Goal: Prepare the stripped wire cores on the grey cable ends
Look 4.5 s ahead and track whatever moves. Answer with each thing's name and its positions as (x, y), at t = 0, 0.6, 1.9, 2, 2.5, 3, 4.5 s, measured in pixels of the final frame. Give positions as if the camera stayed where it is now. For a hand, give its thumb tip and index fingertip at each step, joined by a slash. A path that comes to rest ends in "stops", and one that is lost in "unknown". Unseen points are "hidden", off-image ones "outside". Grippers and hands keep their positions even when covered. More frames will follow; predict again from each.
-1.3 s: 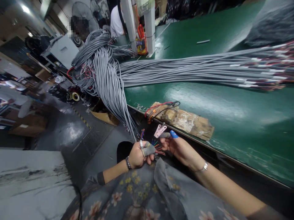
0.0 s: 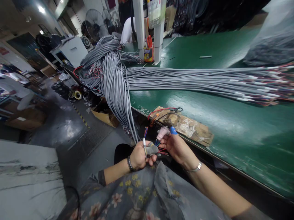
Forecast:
left hand: (158, 147)/(155, 151) (157, 141)/(153, 145) (157, 143)/(154, 149) (159, 145)/(154, 151) (160, 148)/(153, 153) (158, 146)/(152, 153) (157, 143)/(154, 148)
right hand: (167, 127)/(161, 134) (168, 126)/(156, 131) (168, 131)/(158, 137) (161, 138)/(157, 142) (153, 144)/(157, 146) (153, 145)/(156, 146) (169, 128)/(159, 131)

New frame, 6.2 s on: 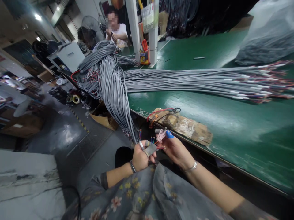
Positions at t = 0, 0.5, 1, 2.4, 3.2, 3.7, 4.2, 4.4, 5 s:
left hand: (155, 144)/(153, 150) (158, 143)/(155, 149) (160, 149)/(154, 156) (151, 144)/(150, 148) (156, 147)/(153, 154) (151, 144)/(150, 150) (159, 143)/(158, 148) (159, 143)/(157, 150) (158, 145)/(155, 150)
right hand: (167, 130)/(158, 135) (166, 130)/(159, 133) (160, 145)/(159, 148) (154, 145)/(157, 149) (153, 142)/(154, 147) (166, 140)/(160, 144) (166, 130)/(159, 137) stops

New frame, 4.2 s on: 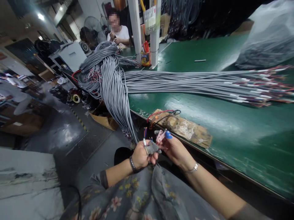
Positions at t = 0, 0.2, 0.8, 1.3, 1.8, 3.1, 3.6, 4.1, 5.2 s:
right hand: (166, 132)/(159, 139) (165, 131)/(158, 137) (166, 131)/(160, 137) (166, 133)/(159, 135) (165, 133)/(159, 135) (166, 132)/(159, 135) (164, 132)/(159, 137) (166, 132)/(161, 137) (157, 146)/(155, 146)

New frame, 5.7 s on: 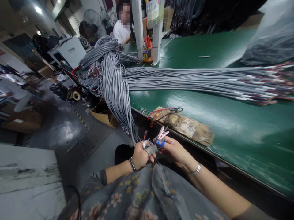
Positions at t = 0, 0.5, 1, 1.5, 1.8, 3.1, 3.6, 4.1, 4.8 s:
grey cable ends with coloured wire cores: (144, 145) (142, 144) (144, 145) (145, 145) (144, 143) (145, 148) (150, 150) (145, 145) (140, 143)
left hand: (159, 145)/(154, 152) (156, 143)/(152, 150) (159, 145)/(153, 152) (159, 146)/(154, 153) (157, 144)/(154, 149) (160, 149)/(155, 155) (166, 158)/(158, 163) (160, 147)/(155, 153) (152, 141)/(149, 146)
right hand: (155, 142)/(155, 142) (169, 137)/(163, 139) (155, 144)/(157, 145) (156, 141)/(160, 145) (169, 132)/(161, 137) (163, 148)/(167, 152) (156, 146)/(159, 149) (156, 144)/(158, 148) (154, 141)/(155, 145)

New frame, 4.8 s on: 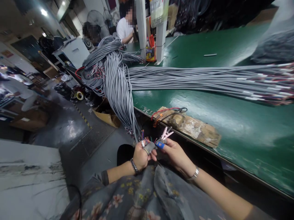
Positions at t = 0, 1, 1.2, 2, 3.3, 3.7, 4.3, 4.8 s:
left hand: (155, 142)/(152, 146) (159, 147)/(155, 151) (158, 146)/(155, 152) (157, 144)/(155, 150) (162, 145)/(159, 151) (161, 143)/(158, 147) (161, 144)/(157, 148) (161, 141)/(158, 146)
right hand: (157, 142)/(158, 145) (157, 145)/(161, 149) (157, 145)/(159, 148) (173, 133)/(167, 138) (177, 128)/(164, 134) (172, 130)/(163, 134) (175, 128)/(163, 132) (171, 132)/(169, 138)

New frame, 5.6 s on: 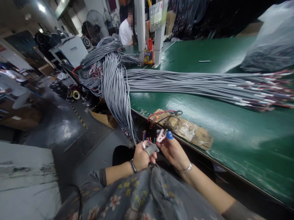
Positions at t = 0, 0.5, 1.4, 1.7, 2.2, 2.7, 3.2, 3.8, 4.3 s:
left hand: (157, 144)/(154, 148) (154, 142)/(151, 145) (155, 145)/(151, 150) (157, 150)/(153, 155) (154, 146)/(151, 155) (160, 151)/(152, 156) (159, 145)/(153, 151) (158, 148)/(152, 154) (155, 144)/(157, 145)
right hand: (168, 132)/(160, 133) (169, 132)/(160, 138) (166, 140)/(155, 140) (156, 147)/(152, 146) (155, 145)/(156, 148) (153, 147)/(154, 147) (169, 132)/(158, 138) (170, 132)/(161, 138) (168, 143)/(166, 145)

